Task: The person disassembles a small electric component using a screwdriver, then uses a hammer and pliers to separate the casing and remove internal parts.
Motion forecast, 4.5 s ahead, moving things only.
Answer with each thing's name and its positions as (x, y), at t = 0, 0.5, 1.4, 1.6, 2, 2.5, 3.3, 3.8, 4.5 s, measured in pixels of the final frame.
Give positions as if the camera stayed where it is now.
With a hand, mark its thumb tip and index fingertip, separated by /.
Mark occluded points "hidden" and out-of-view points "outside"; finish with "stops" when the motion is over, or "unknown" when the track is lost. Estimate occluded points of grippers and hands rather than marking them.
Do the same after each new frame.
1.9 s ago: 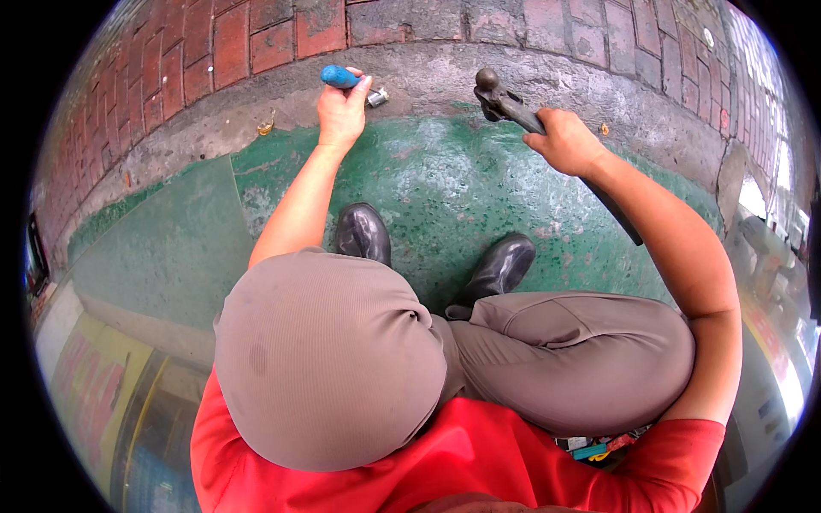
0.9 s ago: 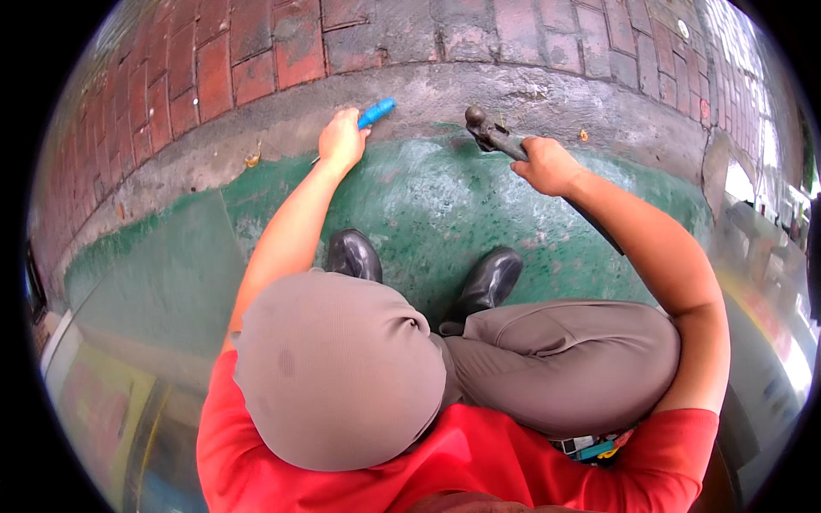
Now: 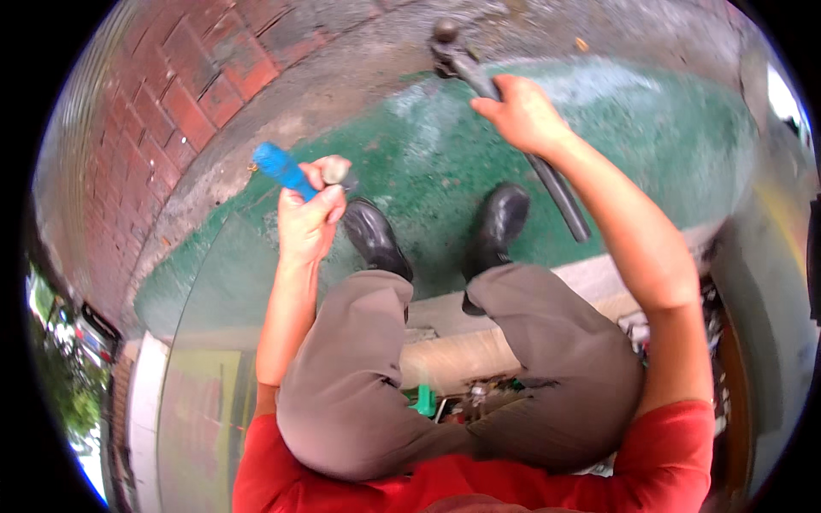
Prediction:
blue-handled screwdriver: (298, 182) outside outside outside (628, 465) (566, 439) (510, 456) (470, 424) (437, 429)
ball-peen hammer: (503, 110) (556, 300) (426, 421) (446, 433) (443, 430) (394, 453) (422, 435) (480, 397) (487, 377)
small cylindrical electric motor: (337, 173) outside hidden hidden hidden hidden hidden hidden hidden
left hand: (337, 191)/(316, 187) outside outside outside (619, 462)/(623, 458) (560, 438)/(565, 433) (504, 458)/(503, 455) (473, 430)/(471, 427) (451, 433)/(449, 431)
right hand: (476, 104)/(495, 99) (572, 349)/(569, 339) (423, 463)/(421, 459) (450, 471)/(445, 469) (456, 463)/(444, 461) (415, 468)/(408, 473) (432, 448)/(428, 447) (479, 417)/(479, 413) (470, 404)/(472, 400)

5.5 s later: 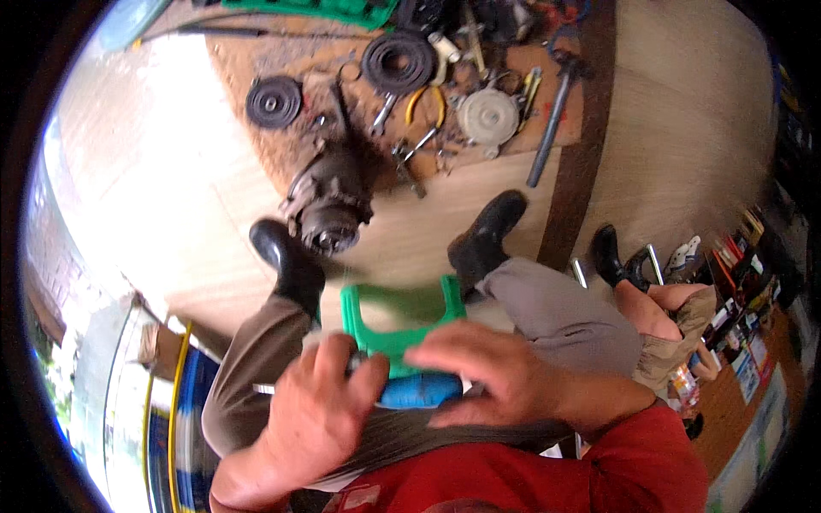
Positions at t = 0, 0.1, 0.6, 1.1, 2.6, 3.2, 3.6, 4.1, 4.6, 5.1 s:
blue-handled screwdriver: (391, 391) (398, 399) (626, 282) (558, 132) (546, 152) (546, 152) (546, 152) hidden hidden hidden
small cylindrical electric motor: (355, 363) (366, 373) (239, 490) (297, 331) (238, 395) (273, 338) (292, 336) (316, 395) (343, 324) (320, 315)
yellow-handled pliers: (426, 113) (426, 113) (426, 113) (426, 113) (438, 204) (361, 192) (331, 247) (377, 234) (425, 264) (402, 281)
left hand: (365, 389)/(375, 364) (374, 399)/(383, 376) (276, 486)/(221, 489) (335, 348)/(315, 289) (273, 426)/(248, 387) (314, 365)/(298, 318) (332, 360)/(310, 295) (353, 414)/(344, 376) (367, 339)/(374, 314) (352, 336)/(328, 292)
right hand: (433, 423)/(411, 349) (434, 428)/(411, 378) (621, 246)/(612, 215) (556, 136)/(556, 141) (456, 304)/(459, 253) (362, 336)/(348, 250) (320, 415)/(317, 286) (374, 363)/(353, 265) (398, 344)/(398, 299) (400, 353)/(384, 329)

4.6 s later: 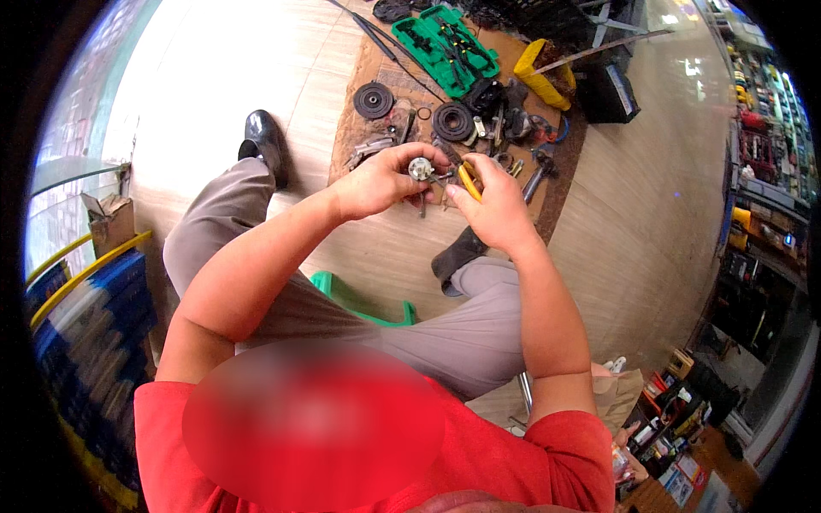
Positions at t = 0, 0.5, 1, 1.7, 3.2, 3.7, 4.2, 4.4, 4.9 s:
small cylindrical electric motor: (421, 169) (416, 154) (417, 143) (406, 136) (402, 139) (396, 133) (407, 136) (406, 136) (408, 144)
yellow-handled pliers: (466, 176) (453, 175) (467, 172) (455, 171) (437, 185) (435, 167) (453, 163) (464, 161) (458, 173)
left hand: (427, 187)/(445, 168) (424, 176)/(431, 143) (419, 153)/(430, 124) (414, 158)/(430, 128) (419, 161)/(430, 132) (427, 152)/(427, 130) (432, 151)/(433, 128) (432, 151)/(434, 129) (437, 166)/(435, 137)
right hand: (450, 189)/(465, 160) (452, 191)/(460, 161) (468, 188)/(474, 147) (460, 191)/(464, 143) (445, 177)/(428, 178) (420, 197)/(449, 146) (457, 179)/(459, 141) (457, 185)/(456, 148) (473, 189)/(466, 146)

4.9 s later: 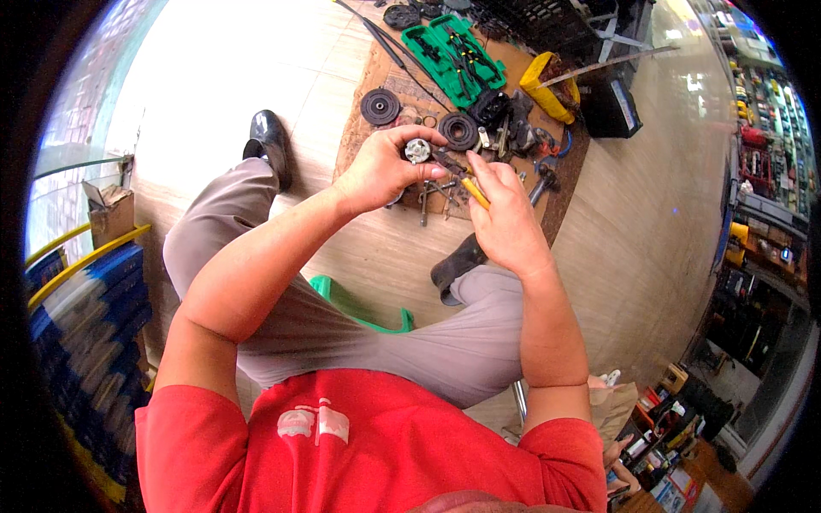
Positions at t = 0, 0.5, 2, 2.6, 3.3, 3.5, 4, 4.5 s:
small cylindrical electric motor: (417, 151) (418, 159) (411, 217) stops
yellow-handled pliers: (467, 182) (463, 189) (446, 233) (439, 234) stops
left hand: (445, 175)/(444, 145) (438, 176)/(437, 139) (433, 227)/(426, 213) (425, 230)/(424, 211) stops
right hand: (479, 199)/(474, 156) (477, 207)/(475, 163) (469, 249)/(452, 209) (457, 245)/(442, 210) (458, 242)/(443, 206) (460, 242)/(445, 205) (460, 240)/(446, 205) (453, 235)/(445, 214)

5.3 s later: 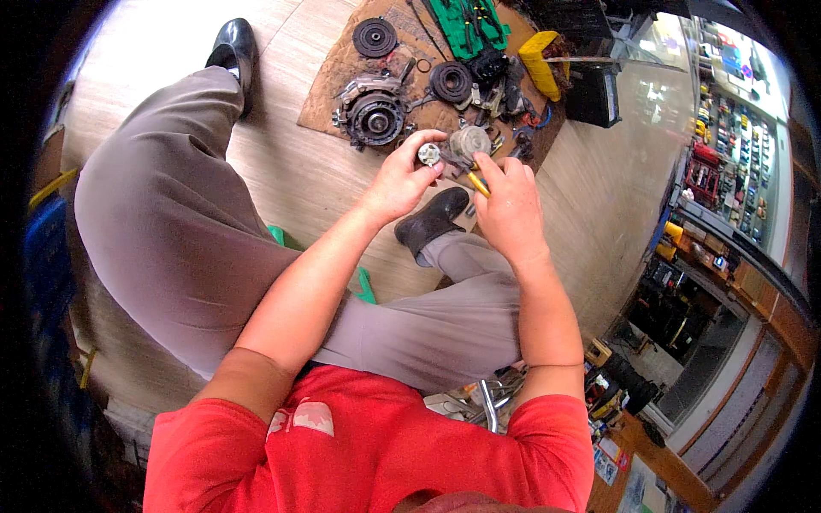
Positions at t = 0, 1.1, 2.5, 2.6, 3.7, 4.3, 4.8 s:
small cylindrical electric motor: (428, 155) (430, 151) (431, 155) (432, 155) (440, 157) (445, 157) (432, 156)
left hand: (442, 165)/(445, 138) (447, 164)/(449, 147) (439, 168)/(435, 148) (441, 168)/(436, 148) (452, 167)/(446, 157) (451, 168)/(451, 150) (447, 169)/(438, 145)
right hand: (483, 190)/(480, 157) (489, 190)/(491, 153) (478, 194)/(482, 171) (480, 193)/(485, 172) (481, 187)/(494, 162) (483, 185)/(497, 158) (484, 197)/(489, 164)

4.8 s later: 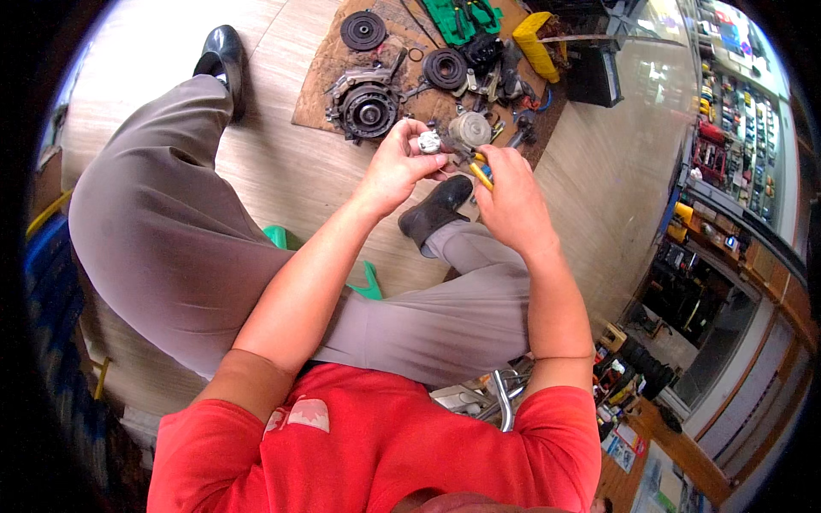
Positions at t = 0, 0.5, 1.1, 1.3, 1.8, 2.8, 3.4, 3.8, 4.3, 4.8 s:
small cylindrical electric motor: (426, 144) (426, 143) (425, 144) (424, 144) (423, 143) (433, 184) (411, 178) (409, 174) (413, 170) (444, 179)
yellow-handled pliers: (475, 165) (469, 166) (469, 164) (468, 163) (467, 163) (547, 143) (644, 175) (663, 201) (647, 179) (627, 159)
left hand: (442, 156)/(431, 132) (445, 157)/(443, 137) (445, 160)/(446, 137) (443, 160)/(445, 136) (441, 159)/(444, 133) (438, 203)/(430, 182) (420, 195)/(409, 185) (418, 185)/(410, 171) (421, 181)/(416, 167) (453, 188)/(450, 181)
right hand: (481, 182)/(485, 148) (488, 183)/(479, 144) (487, 181)/(483, 140) (485, 181)/(482, 139) (484, 182)/(481, 139) (551, 161)/(561, 122) (641, 181)/(665, 157) (659, 202)/(683, 180) (644, 190)/(665, 163) (619, 167)/(640, 141)

